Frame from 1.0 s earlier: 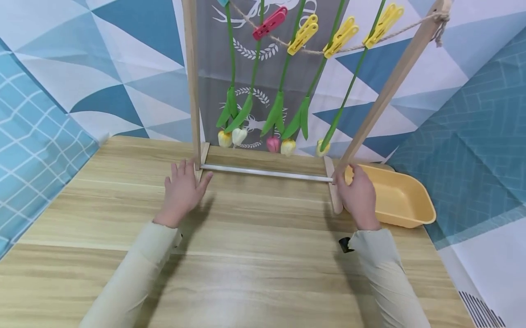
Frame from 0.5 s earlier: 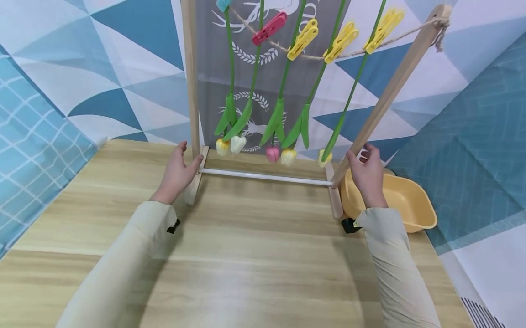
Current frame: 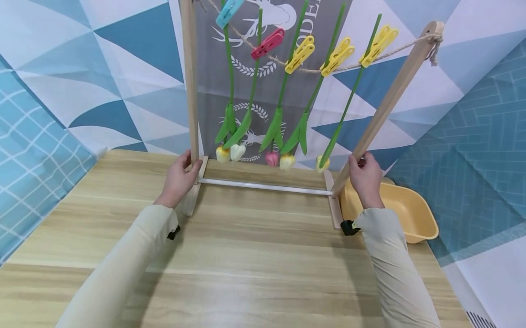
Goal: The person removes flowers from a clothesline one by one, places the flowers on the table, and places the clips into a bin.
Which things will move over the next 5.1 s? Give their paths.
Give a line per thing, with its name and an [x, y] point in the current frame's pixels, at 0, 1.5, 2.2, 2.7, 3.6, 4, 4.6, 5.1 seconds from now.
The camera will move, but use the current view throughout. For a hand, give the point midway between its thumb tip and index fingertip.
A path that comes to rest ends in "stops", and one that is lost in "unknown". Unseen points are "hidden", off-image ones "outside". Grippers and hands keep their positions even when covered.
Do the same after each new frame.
left hand: [191, 154] [188, 167] [188, 169] [187, 171] [185, 169] [182, 178] [187, 189] [193, 188]
right hand: [351, 153] [354, 159] [355, 163] [353, 165] [360, 167] [357, 181] [343, 188] [329, 190]

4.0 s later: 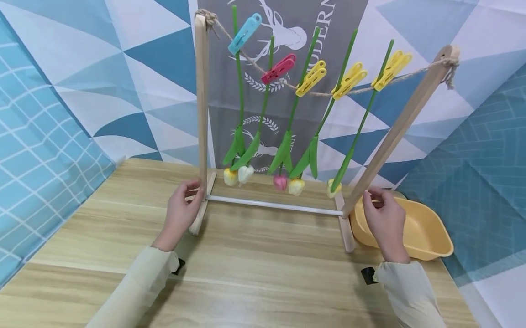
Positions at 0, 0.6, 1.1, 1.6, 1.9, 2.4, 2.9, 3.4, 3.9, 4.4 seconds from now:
left hand: [195, 185] [199, 196] [205, 195] [207, 192] [209, 189] [213, 180] [218, 165] [220, 149] [227, 132] [235, 113]
right hand: [365, 192] [351, 198] [337, 200] [319, 200] [311, 196] [296, 189] [279, 171] [266, 154] [260, 143] [252, 128]

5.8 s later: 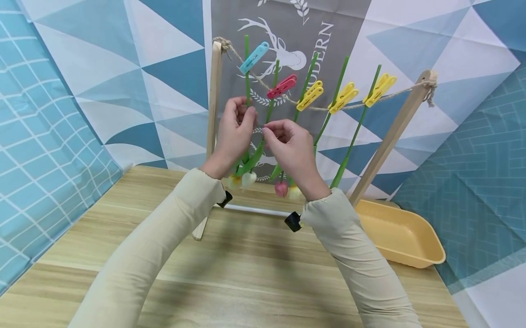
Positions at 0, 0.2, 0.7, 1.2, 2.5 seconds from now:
right hand: [259, 128] [259, 129] [258, 116] [257, 80] [247, 44]

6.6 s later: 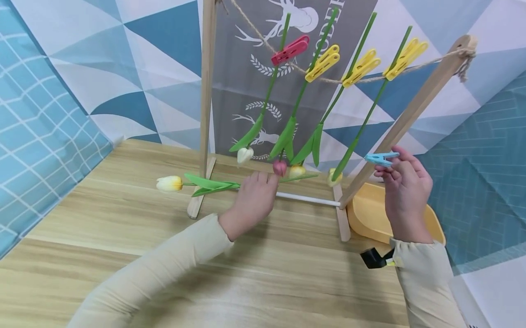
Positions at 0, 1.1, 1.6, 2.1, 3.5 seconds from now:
yellow tulip: [240, 186] [252, 198] [255, 201] [257, 204] [258, 206]
light blue clothespin: [381, 159] [392, 189] [387, 195] [379, 196] [365, 199]
left hand: [267, 185] [274, 203] [276, 206] [277, 209] [274, 213]
right hand: [390, 151] [399, 187] [393, 193] [385, 193] [370, 196]

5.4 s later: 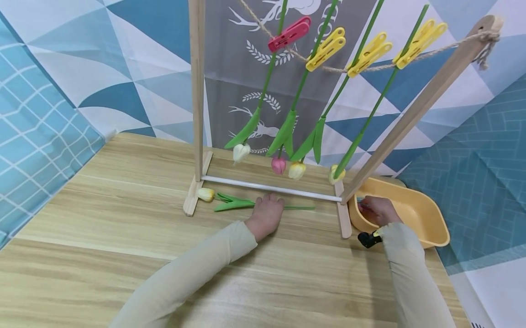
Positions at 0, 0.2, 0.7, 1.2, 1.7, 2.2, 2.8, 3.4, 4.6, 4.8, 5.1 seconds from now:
left hand: [272, 211] [272, 211] [273, 210] [272, 212] [271, 212] [268, 210] [264, 205] [256, 201] [239, 199] [235, 199] [229, 196]
right hand: [358, 202] [362, 201] [362, 202] [362, 202] [364, 199] [367, 190] [358, 187] [345, 191] [314, 192] [311, 192] [305, 191]

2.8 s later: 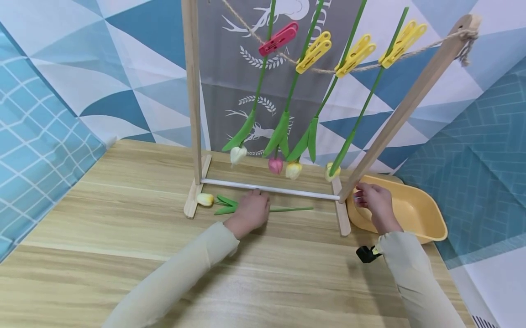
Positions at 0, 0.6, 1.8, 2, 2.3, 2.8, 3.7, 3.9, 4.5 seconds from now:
left hand: [262, 205] [254, 201] [238, 200] [234, 200] [228, 197] [221, 190] [211, 170] [210, 168] [210, 157]
right hand: [354, 185] [341, 189] [311, 191] [307, 190] [302, 190] [296, 186] [285, 173] [284, 172] [280, 161]

